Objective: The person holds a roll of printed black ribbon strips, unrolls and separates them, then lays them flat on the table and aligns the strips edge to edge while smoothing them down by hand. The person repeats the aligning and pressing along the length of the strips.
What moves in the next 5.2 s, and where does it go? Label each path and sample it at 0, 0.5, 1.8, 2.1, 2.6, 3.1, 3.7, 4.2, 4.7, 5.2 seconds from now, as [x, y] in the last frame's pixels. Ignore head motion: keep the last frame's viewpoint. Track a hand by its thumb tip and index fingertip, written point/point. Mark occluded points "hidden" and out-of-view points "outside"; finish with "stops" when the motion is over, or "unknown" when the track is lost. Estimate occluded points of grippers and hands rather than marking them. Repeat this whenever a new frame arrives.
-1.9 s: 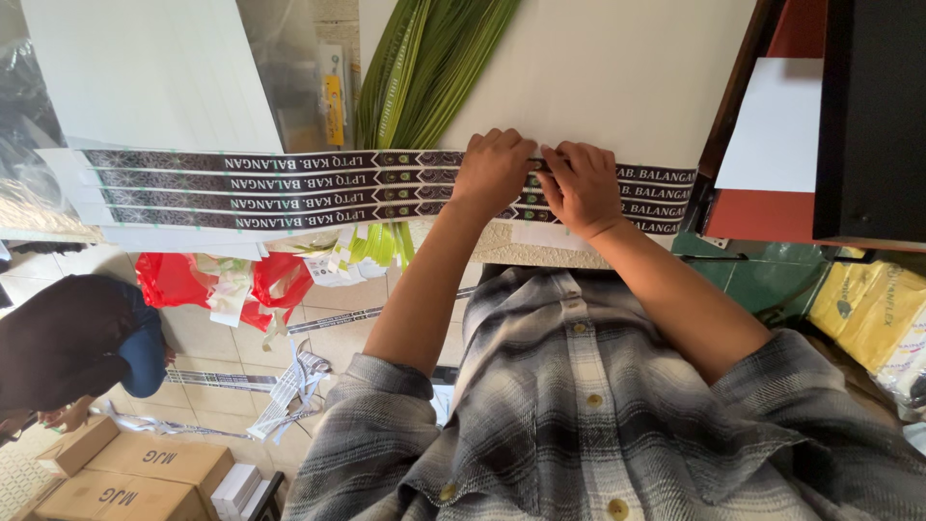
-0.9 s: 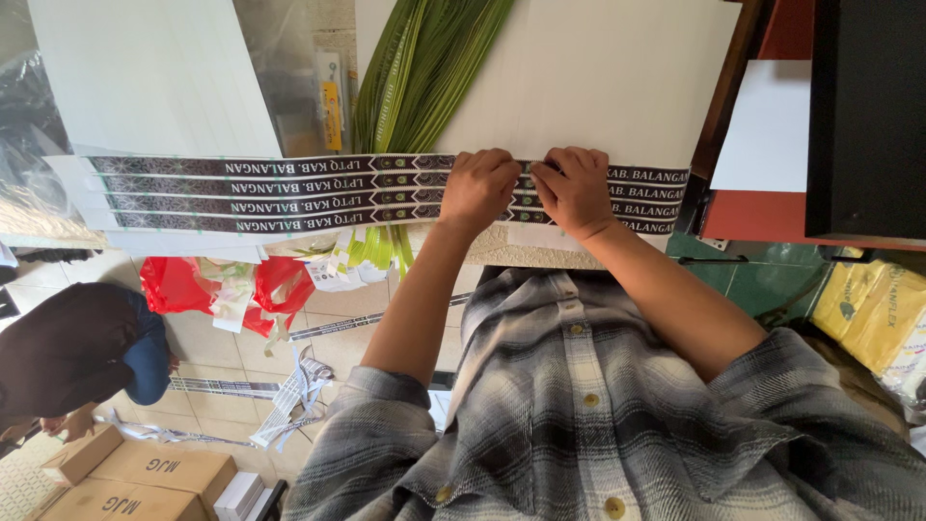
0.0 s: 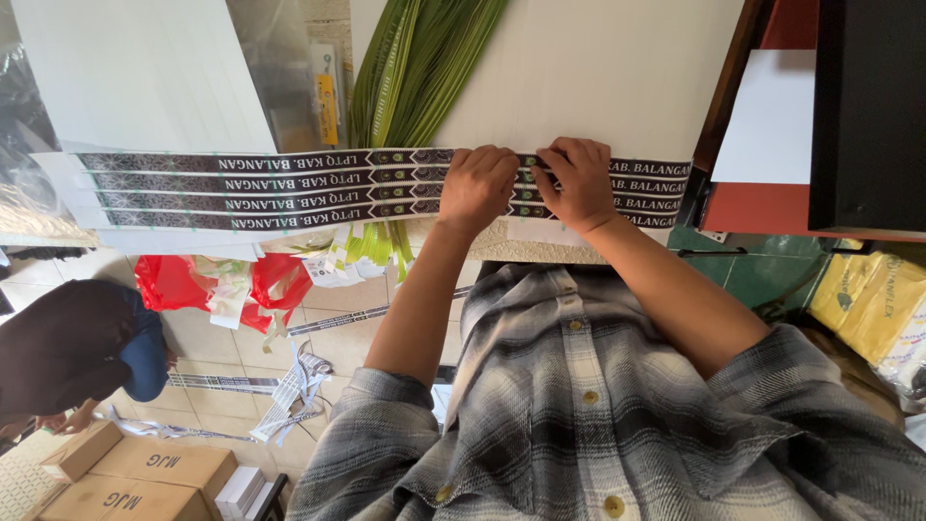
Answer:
left hand: [516, 164]/[518, 160] [515, 163]/[519, 158] [522, 154]/[517, 154] [520, 151]/[521, 149] [513, 136]/[515, 125] [517, 145]/[511, 145] [525, 157]/[527, 134] stops

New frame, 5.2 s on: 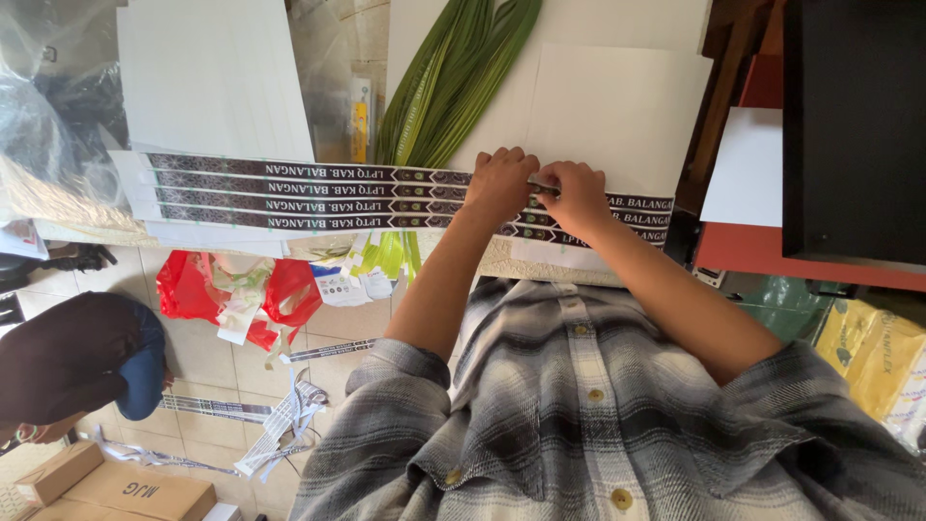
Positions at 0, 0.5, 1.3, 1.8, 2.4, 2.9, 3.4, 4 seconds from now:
left hand: [531, 186]/[539, 169] [532, 178]/[535, 182] [506, 244]/[503, 237] [537, 237]/[524, 210] [536, 243]/[522, 225] [530, 245]/[517, 229] [529, 246]/[516, 230] [529, 250]/[520, 236]
right hand: [532, 192]/[531, 170] [527, 202]/[529, 174] [530, 216]/[524, 176] [525, 226]/[537, 181] [532, 236]/[540, 206] [534, 243]/[541, 216] [535, 244]/[542, 220] [545, 239]/[543, 222]

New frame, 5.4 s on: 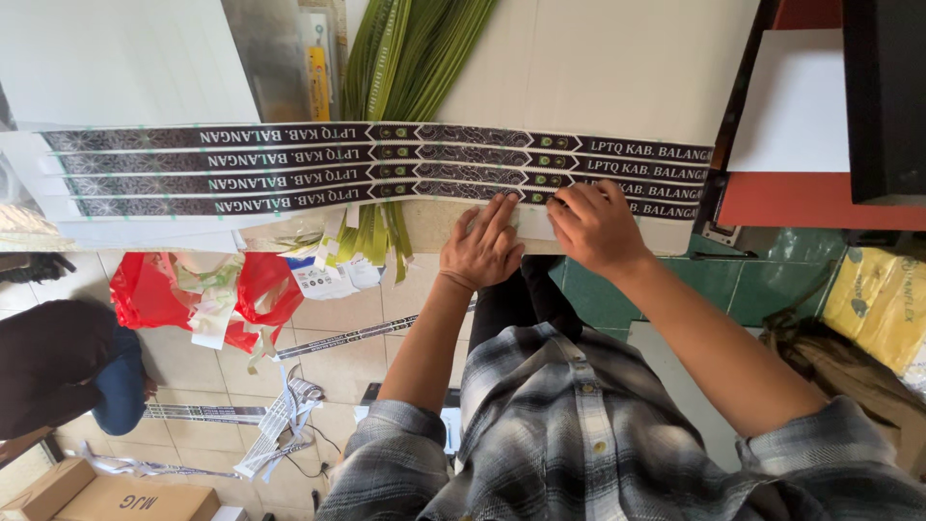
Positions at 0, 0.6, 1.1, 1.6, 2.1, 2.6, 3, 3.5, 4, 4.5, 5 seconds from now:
left hand: [523, 237]/[508, 232] [525, 238]/[508, 227] [522, 237]/[507, 228] [521, 237]/[506, 230] [520, 241]/[506, 227] [525, 178]/[531, 162] [534, 180]/[532, 144] [534, 183]/[533, 144] stops
right hand: [551, 215]/[550, 206] [542, 226]/[537, 198] [540, 225]/[531, 195] [541, 226]/[536, 194] [535, 224]/[531, 193] stops

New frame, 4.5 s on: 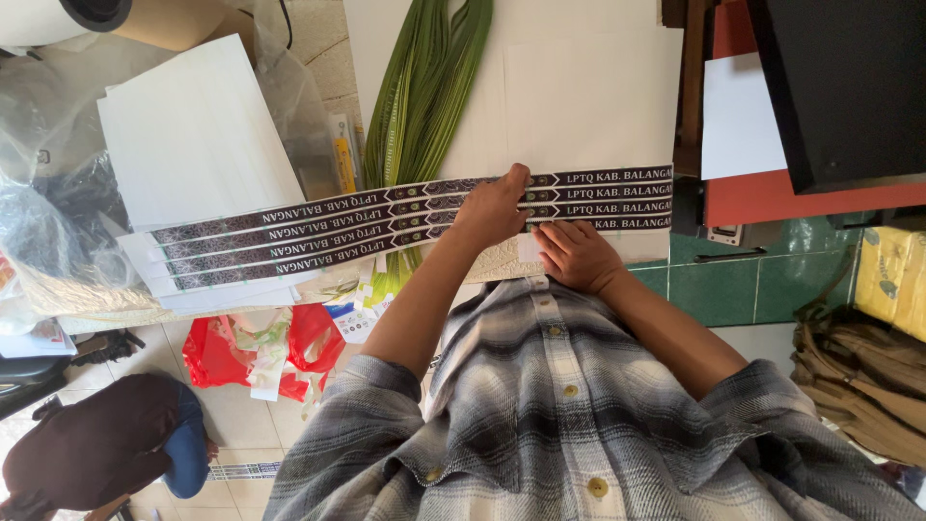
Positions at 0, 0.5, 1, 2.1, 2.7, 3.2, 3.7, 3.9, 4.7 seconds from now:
left hand: [530, 213]/[523, 180] [529, 215]/[524, 180] [527, 214]/[522, 179] [526, 216]/[520, 182] [527, 220]/[523, 185] [527, 219]/[520, 188] [525, 238]/[518, 223] [524, 254]/[521, 241] [526, 266]/[524, 246]
right hand: [539, 255]/[532, 228] [539, 255]/[532, 229] [538, 254]/[532, 229] [536, 256]/[530, 231] [537, 257]/[532, 231] [539, 258]/[532, 232] [539, 268]/[535, 232] [546, 260]/[539, 231] [548, 218]/[543, 208]

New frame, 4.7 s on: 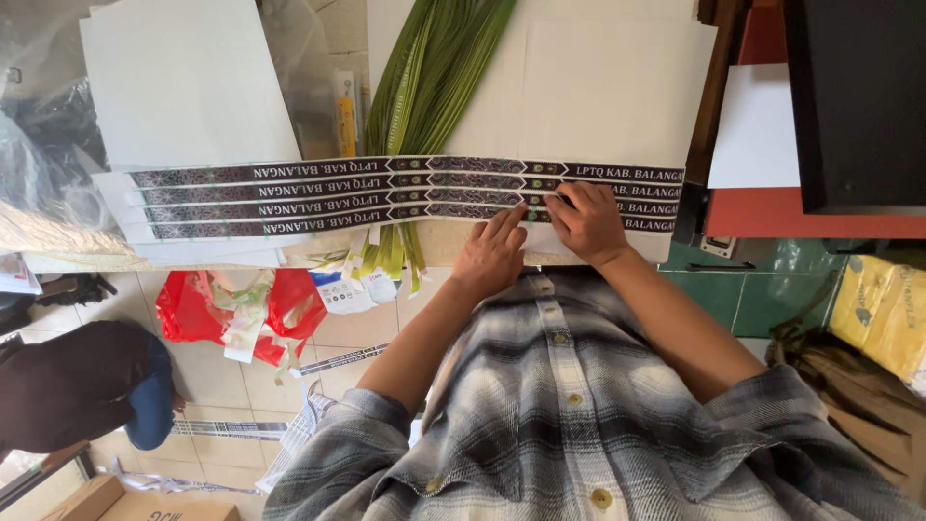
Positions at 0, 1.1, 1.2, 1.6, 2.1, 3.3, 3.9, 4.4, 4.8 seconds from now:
left hand: [519, 255]/[520, 234] [529, 209]/[525, 194] [525, 199]/[528, 185] [523, 193]/[524, 179] [526, 193]/[524, 176] [521, 205]/[526, 192] [525, 214]/[522, 208] [526, 204]/[523, 201] [523, 189]/[526, 181]
right hand: [548, 208]/[545, 197] [544, 221]/[541, 207] [542, 222]/[541, 207] [534, 227]/[538, 209] stops

